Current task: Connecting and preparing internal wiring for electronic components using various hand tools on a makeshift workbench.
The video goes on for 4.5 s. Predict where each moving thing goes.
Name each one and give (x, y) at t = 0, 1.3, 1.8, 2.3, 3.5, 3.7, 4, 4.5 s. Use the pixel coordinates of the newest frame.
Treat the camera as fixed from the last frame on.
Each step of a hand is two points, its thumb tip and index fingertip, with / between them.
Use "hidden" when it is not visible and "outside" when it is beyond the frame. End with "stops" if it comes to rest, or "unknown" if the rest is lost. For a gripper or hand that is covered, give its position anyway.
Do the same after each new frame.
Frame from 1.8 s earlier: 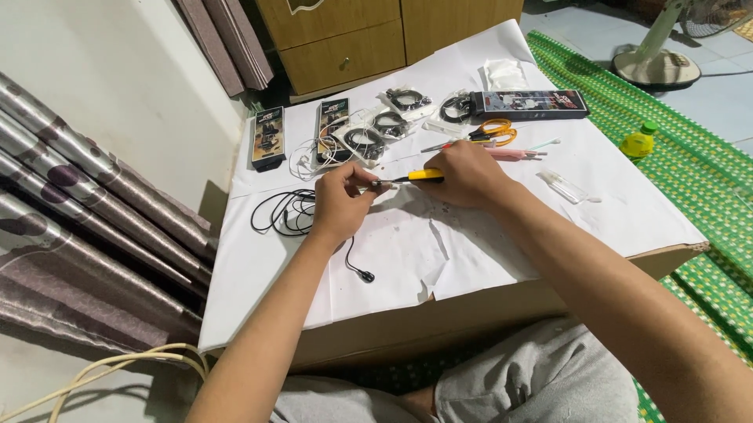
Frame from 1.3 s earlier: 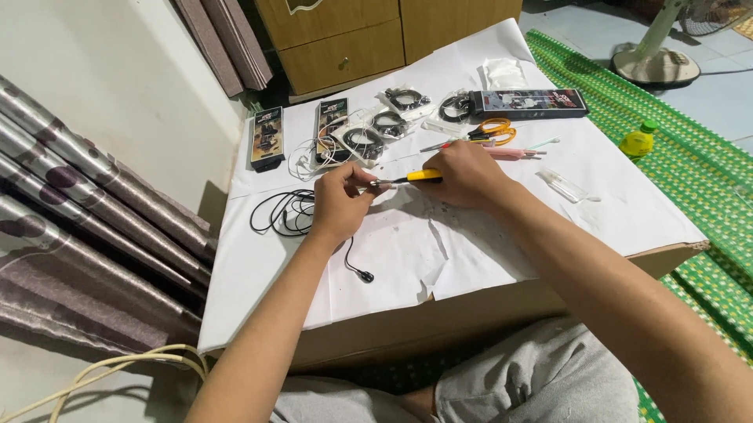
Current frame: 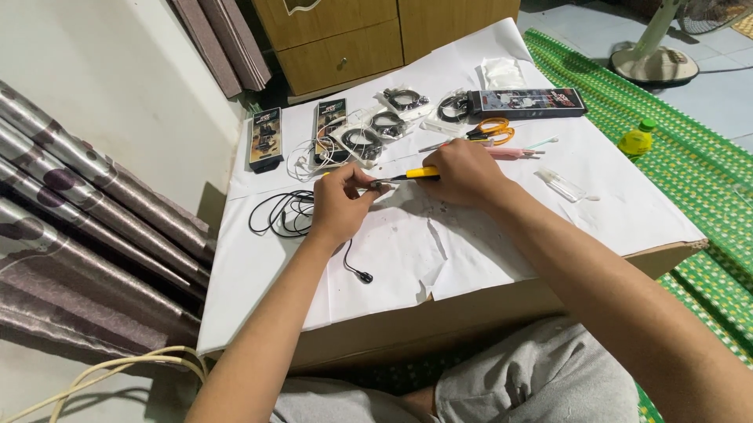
right hand: (428, 185)/(430, 173) (420, 186)/(428, 177) (408, 189)/(425, 181) (402, 187)/(426, 191) stops

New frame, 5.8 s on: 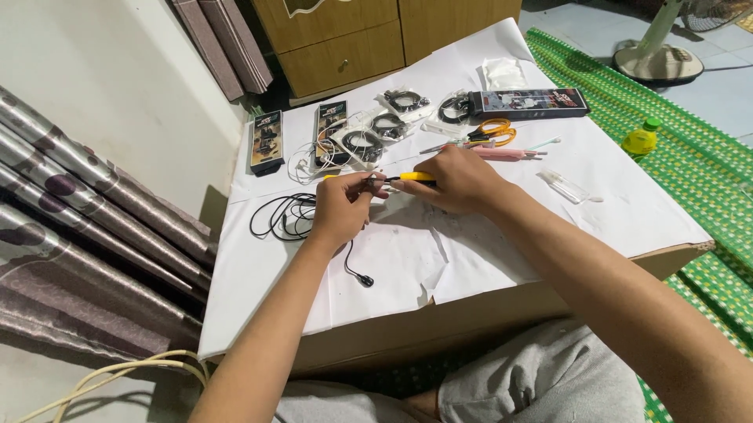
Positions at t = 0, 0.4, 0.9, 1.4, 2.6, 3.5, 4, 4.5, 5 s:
left hand: (372, 192)/(384, 175) (373, 189)/(383, 173) (378, 188)/(383, 177) (374, 186)/(379, 177) (364, 170)/(375, 176) stops

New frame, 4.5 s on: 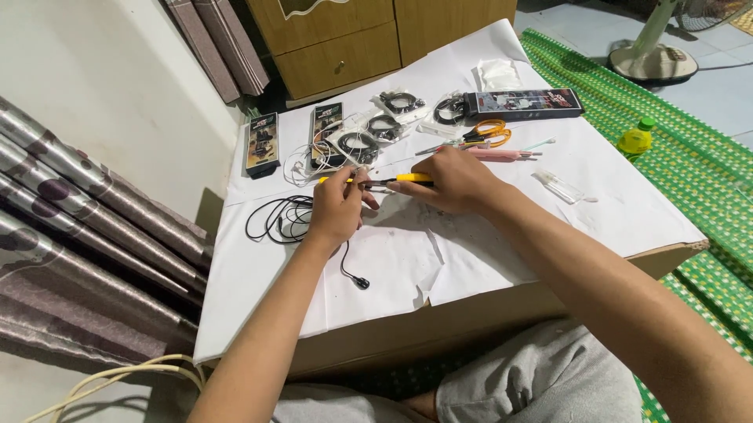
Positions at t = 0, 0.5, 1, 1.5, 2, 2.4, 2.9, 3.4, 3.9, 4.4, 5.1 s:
right hand: (399, 181)/(416, 185) (399, 179)/(421, 189) (398, 181)/(418, 189) (398, 179)/(417, 186) (398, 178)/(417, 185) (398, 180)/(418, 186) (399, 193)/(417, 191) (407, 190)/(422, 187) (407, 187)/(422, 185) (408, 191)/(422, 187) (408, 195)/(417, 186)

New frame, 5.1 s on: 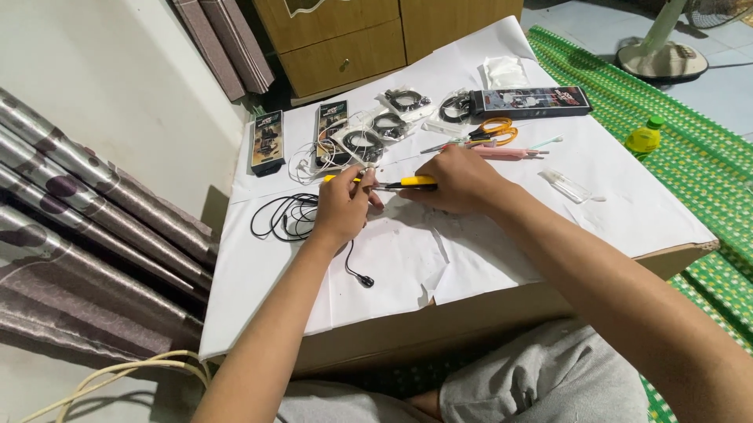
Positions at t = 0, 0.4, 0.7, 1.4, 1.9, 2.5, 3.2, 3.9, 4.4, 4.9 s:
right hand: (410, 194)/(420, 185) (408, 200)/(419, 188) (410, 197)/(419, 186) (405, 198)/(415, 189) (399, 194)/(412, 194) (397, 196)/(411, 198) (397, 198)/(414, 203) (397, 203)/(413, 205) (396, 203)/(411, 206) (397, 202)/(418, 207)

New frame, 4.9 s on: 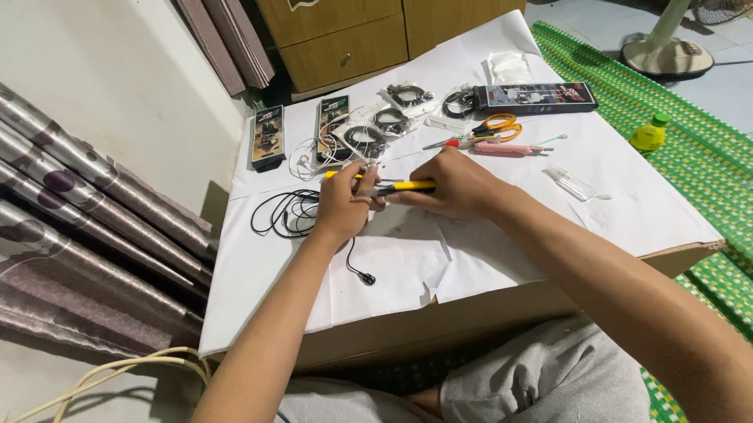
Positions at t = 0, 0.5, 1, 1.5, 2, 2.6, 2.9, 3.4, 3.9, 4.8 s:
yellow and black utility knife: (415, 186) (417, 162) (414, 144) (409, 139) (437, 179) (433, 187) stops
black wired earphones: (369, 169) (378, 173) (379, 185) (379, 190) (382, 183) (379, 177) (381, 179) (379, 181) (378, 179) (384, 182)
left hand: (374, 166)/(382, 183) (381, 177)/(379, 193) (384, 185)/(375, 209) (383, 189)/(375, 212) (387, 191)/(378, 202) (382, 179)/(381, 200) (385, 183)/(379, 208) (385, 183)/(383, 205) stops
right hand: (399, 198)/(420, 203) (399, 173)/(423, 180) (407, 152)/(407, 134) (398, 144)/(409, 161) (414, 164)/(441, 197) (406, 178)/(436, 207) (405, 183)/(435, 209) (404, 184)/(432, 211) stops

